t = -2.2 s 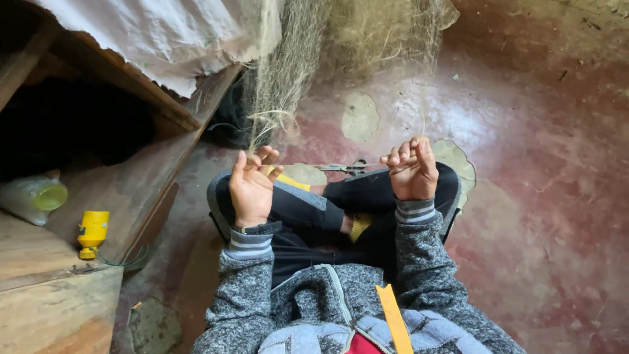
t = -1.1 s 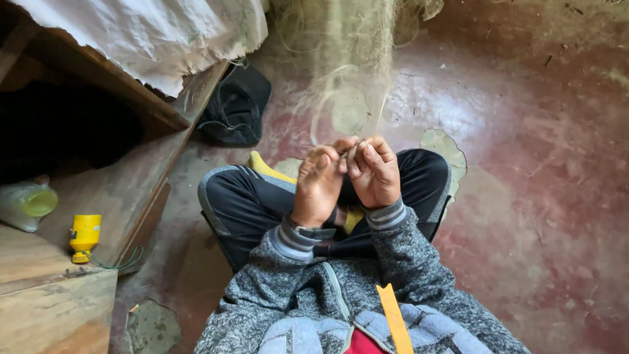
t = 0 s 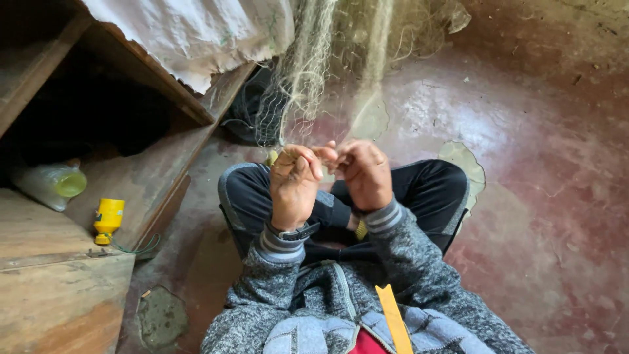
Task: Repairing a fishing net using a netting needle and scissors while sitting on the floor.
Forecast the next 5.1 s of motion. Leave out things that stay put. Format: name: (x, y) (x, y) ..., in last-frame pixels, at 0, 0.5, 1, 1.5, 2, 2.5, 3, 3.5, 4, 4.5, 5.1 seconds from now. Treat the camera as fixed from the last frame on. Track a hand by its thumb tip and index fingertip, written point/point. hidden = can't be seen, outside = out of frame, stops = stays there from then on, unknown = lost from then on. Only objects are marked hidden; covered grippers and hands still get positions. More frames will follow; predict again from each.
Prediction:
black-handled scissors: hidden (329, 170) hidden hidden hidden (318, 190) (346, 176) (328, 163) (327, 164) (334, 166) (425, 140)
pale mesh fishing net: (334, 59) (308, 64) (307, 61) (308, 62) (316, 60) (314, 63) (305, 72) (303, 77) (298, 79) (300, 79) (307, 73)
left hand: (301, 161)/(309, 161) (257, 166)/(279, 159) (223, 162)/(275, 149) (232, 169)/(282, 161) (242, 166)/(293, 155) (239, 164)/(288, 146) (240, 178)/(293, 153) (234, 181)/(285, 151) (234, 188)/(283, 156) (234, 187)/(289, 154) (242, 174)/(279, 162)
right hand: (359, 147)/(344, 151) (337, 166)/(341, 168) (341, 159)/(346, 162) (332, 156)/(339, 149) (312, 175)/(313, 171) (333, 209)/(322, 190) (353, 195)/(347, 166) (345, 169)/(332, 151) (348, 169)/(333, 153) (352, 172)/(338, 155) (423, 139)/(418, 124)

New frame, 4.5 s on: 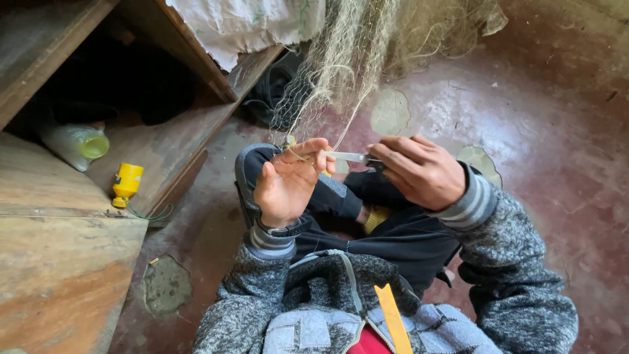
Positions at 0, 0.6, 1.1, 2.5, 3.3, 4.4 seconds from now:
black-handled scissors: (362, 158) (448, 145) (410, 140) (416, 150) stops
orange netting needle: (393, 321) (393, 321) (393, 321) (371, 151) (367, 159) (379, 119)
pale mesh fishing net: (344, 64) (351, 59) (346, 36) (334, 75) (352, 78) (343, 74)
left hand: (265, 167)/(321, 140) (273, 155)/(310, 147) (294, 135)/(308, 139) (319, 165)/(320, 160) (329, 166)/(335, 158) (321, 151)/(327, 139)
right hand: (383, 165)/(371, 147) (447, 143)/(444, 127) (422, 153)/(422, 149) (333, 146)/(329, 144) (380, 159)/(357, 144) (383, 120)/(357, 108)

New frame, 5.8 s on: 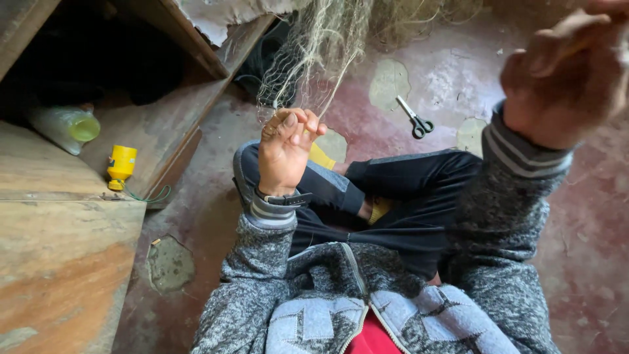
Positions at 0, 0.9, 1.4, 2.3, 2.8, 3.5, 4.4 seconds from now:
orange netting needle: (580, 41) (335, 131) (367, 110) (340, 127) (334, 133) (340, 132) (257, 334)
pale mesh fishing net: (326, 44) (333, 46) (330, 47) (323, 49) (316, 49) (314, 52) (320, 52)
left hand: (293, 118)/(303, 121) (309, 129)/(313, 130) (301, 121)/(310, 103) (302, 126)/(306, 116) (299, 123)/(303, 116) (301, 130)/(304, 128) (294, 129)/(297, 130)
right hand: (623, 52)/(614, 8) (320, 132)/(315, 125) (351, 112)/(349, 114) (325, 125)/(327, 127) (322, 128)/(322, 133) (331, 125)/(319, 120) (284, 322)/(254, 323)

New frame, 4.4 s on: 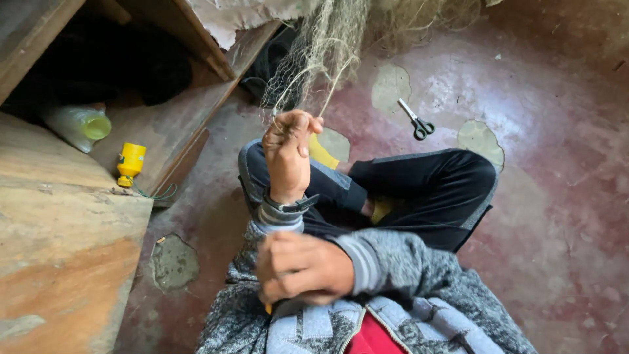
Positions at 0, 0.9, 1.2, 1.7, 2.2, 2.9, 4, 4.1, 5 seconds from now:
orange netting needle: (268, 307) (352, 135) (461, 166) (407, 214) (411, 185) (376, 174) (385, 183) (385, 183) (380, 175)
pale mesh fishing net: (328, 49) (328, 54) (319, 53) (325, 54) (327, 60) (331, 66) (335, 75) (337, 75) (324, 70)
left hand: (302, 122)/(306, 123) (321, 128)/(325, 125) (311, 125)/(315, 124) (318, 124)/(320, 123) (323, 135)/(323, 130) (325, 139)/(323, 135) (329, 153)/(332, 143) (328, 152)/(330, 147) (307, 146)/(313, 141)
right hand: (295, 294)/(264, 299) (349, 138)/(345, 124) (447, 179)/(449, 171) (364, 205)/(352, 207) (418, 178)/(401, 191) (342, 157)/(333, 156) (353, 161)/(337, 159) (352, 161)/(338, 159) (344, 161)/(330, 157)

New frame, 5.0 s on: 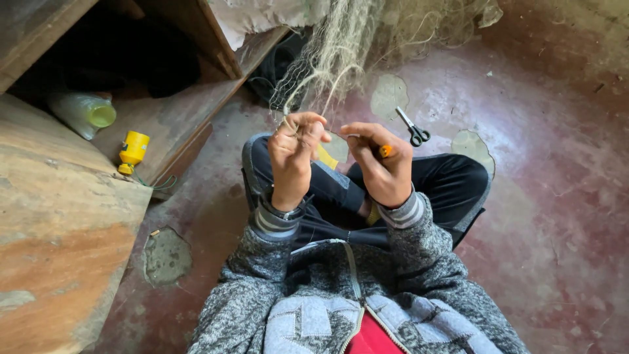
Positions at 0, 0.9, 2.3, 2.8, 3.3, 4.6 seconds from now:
orange netting needle: (386, 150) (413, 102) (382, 59) (385, 61) (404, 51) (338, 62)
pale mesh fishing net: (338, 51) (404, 5) outside outside outside (393, 1)
left hand: (318, 123)/(323, 120) (369, 67)/(376, 70) (329, 53)/(333, 47) (332, 47)/(338, 46) (333, 51)/(338, 48) (325, 61)/(329, 56)
right hand: (352, 137)/(339, 132) (388, 78)/(382, 71) (349, 54)/(344, 54) (351, 56)/(348, 56) (387, 30)/(376, 22) (344, 69)/(338, 58)

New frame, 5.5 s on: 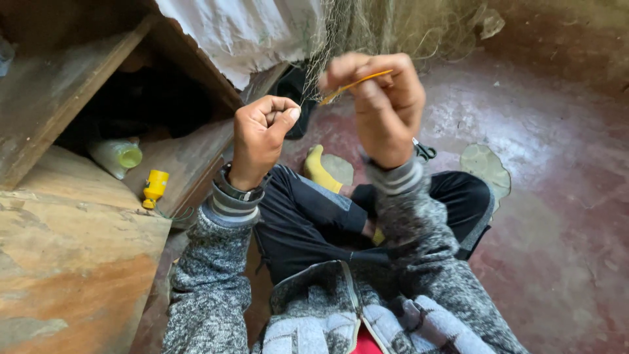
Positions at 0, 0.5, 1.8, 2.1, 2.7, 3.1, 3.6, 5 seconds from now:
orange netting needle: (356, 84) (428, 26) (300, 106) (301, 107) (331, 122) (460, 167) (399, 164) (330, 77)
pale mesh fishing net: (344, 37) (349, 48) (350, 41) (351, 41) (352, 40) (343, 48) (353, 49) (350, 35)
left hand: (296, 110)/(298, 113) (292, 108)/(292, 108) (284, 112)/(285, 112) (284, 115)/(285, 113) (285, 113)/(287, 112) (280, 109)/(283, 106) (292, 105)/(294, 103) (287, 107)/(282, 102)
right hand: (365, 82)/(362, 77) (427, 38)/(424, 28) (312, 106)/(301, 100) (313, 106)/(303, 101) (345, 124)/(333, 114) (448, 167)/(449, 157) (384, 170)/(371, 164) (308, 83)/(308, 85)

